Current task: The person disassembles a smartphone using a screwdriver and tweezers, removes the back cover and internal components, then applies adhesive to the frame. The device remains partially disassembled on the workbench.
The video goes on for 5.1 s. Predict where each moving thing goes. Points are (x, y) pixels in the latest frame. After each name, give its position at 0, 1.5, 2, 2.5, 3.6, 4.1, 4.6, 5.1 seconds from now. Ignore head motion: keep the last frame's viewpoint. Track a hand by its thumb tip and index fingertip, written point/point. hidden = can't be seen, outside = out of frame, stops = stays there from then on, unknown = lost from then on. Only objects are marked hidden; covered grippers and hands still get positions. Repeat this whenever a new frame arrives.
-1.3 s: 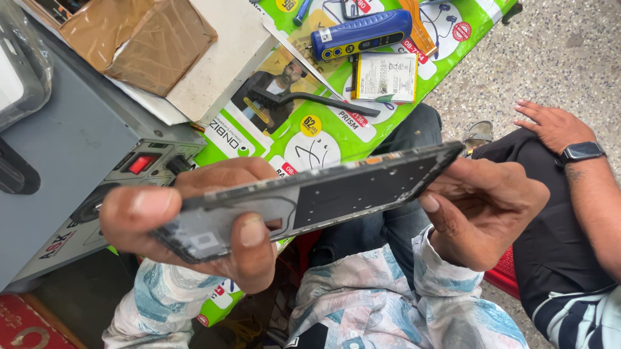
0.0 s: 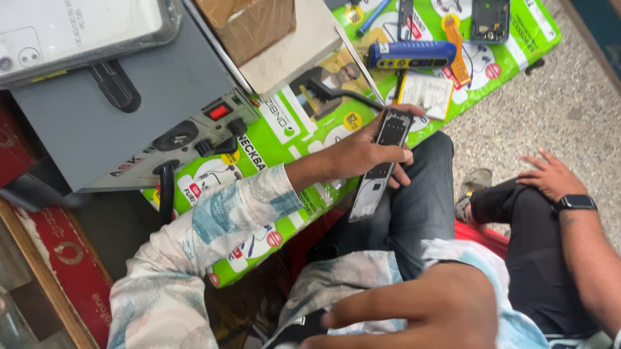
smartphone frame with black panel: (381, 165) (383, 170) (404, 177) (374, 156) (359, 138) (363, 143) (363, 149) (366, 151)
blue and white T-7000 glue tube: hidden hidden hidden (437, 30) (462, 286) (441, 284) (442, 294) (443, 298)
left hand: (408, 157)/(421, 113) (388, 150)/(421, 111) (425, 193)/(443, 150) (386, 113)/(393, 89) (324, 76)/(402, 81) (336, 110)/(408, 96) (340, 92)/(373, 94) (341, 95)/(372, 98)
right hand: (502, 174)/(480, 169) (400, 152)/(405, 147) unknown

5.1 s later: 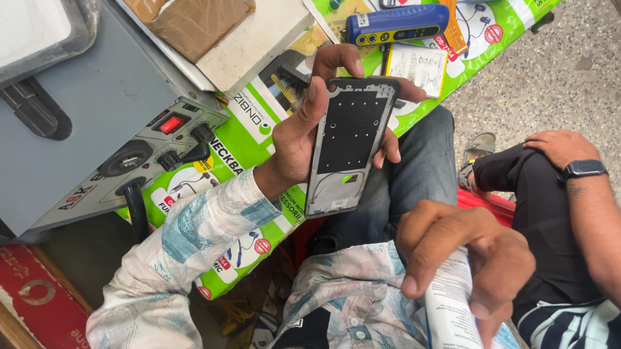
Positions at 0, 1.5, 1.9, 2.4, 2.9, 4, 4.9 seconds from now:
smartphone frame with black panel: (349, 144) (352, 150) (356, 152) (351, 150) (343, 134) (341, 124) (336, 119)
blue and white T-7000 glue tube: (451, 305) (579, 277) (605, 338) (536, 52) (535, 100) (452, 135) (425, 131)
left hand: (311, 80)/(350, 77) (315, 85)/(365, 80) (319, 88)/(364, 85) (318, 79)/(353, 82) (299, 71)/(353, 69) (302, 74)/(348, 70) (300, 74)/(347, 78)
right hand: (495, 335)/(478, 301) (512, 314)/(525, 285) (530, 278)/(498, 298) (491, 46)/(508, 57) (556, 104)/(580, 79) (496, 132)/(441, 100) (454, 126)/(411, 101)

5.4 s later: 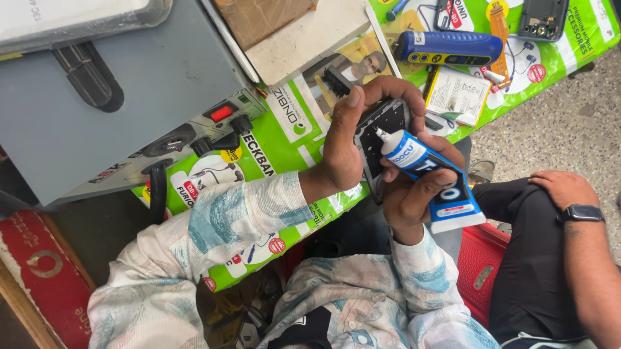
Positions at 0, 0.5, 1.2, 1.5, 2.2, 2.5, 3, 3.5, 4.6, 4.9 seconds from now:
blue and white T-7000 glue tube: (432, 174) (430, 172) (428, 172) (430, 171) (425, 175) (422, 179) (419, 180) stops
right hand: (452, 180)/(427, 144) (447, 176)/(425, 137) (447, 178)/(425, 138) (448, 176)/(428, 139) (443, 180)/(422, 143) (438, 183)/(419, 146) (431, 185)/(415, 148) (428, 188)/(417, 151) (432, 191)/(416, 153) (432, 191)/(415, 154)

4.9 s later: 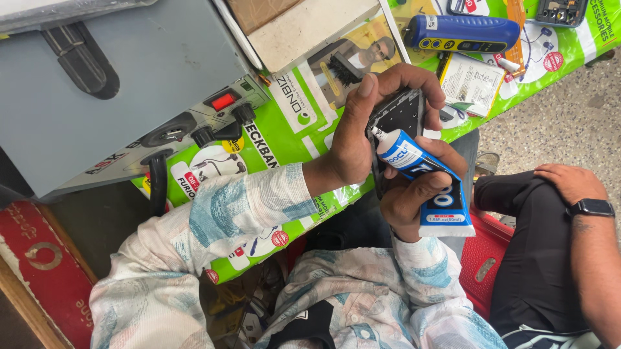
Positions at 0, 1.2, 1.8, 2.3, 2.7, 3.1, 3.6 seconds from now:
smartphone frame with black panel: (392, 139) (392, 136) (393, 133) (392, 132) (386, 153) (361, 163) (391, 139)
blue and white T-7000 glue tube: (427, 176) (431, 174) (431, 171) (432, 174) (529, 155) (465, 138) (513, 144)
left hand: (361, 80)/(430, 105) (357, 69)/(429, 103) (353, 65)/(426, 100) (348, 59)/(424, 97) (352, 29)/(445, 83) (388, 40)/(427, 104) (410, 96)/(448, 103)
right hand: (444, 184)/(425, 145) (448, 178)/(425, 142) (447, 173)/(425, 141) (450, 175)/(423, 145) (539, 148)/(581, 134) (399, 135)/(488, 109) (470, 121)/(544, 129)

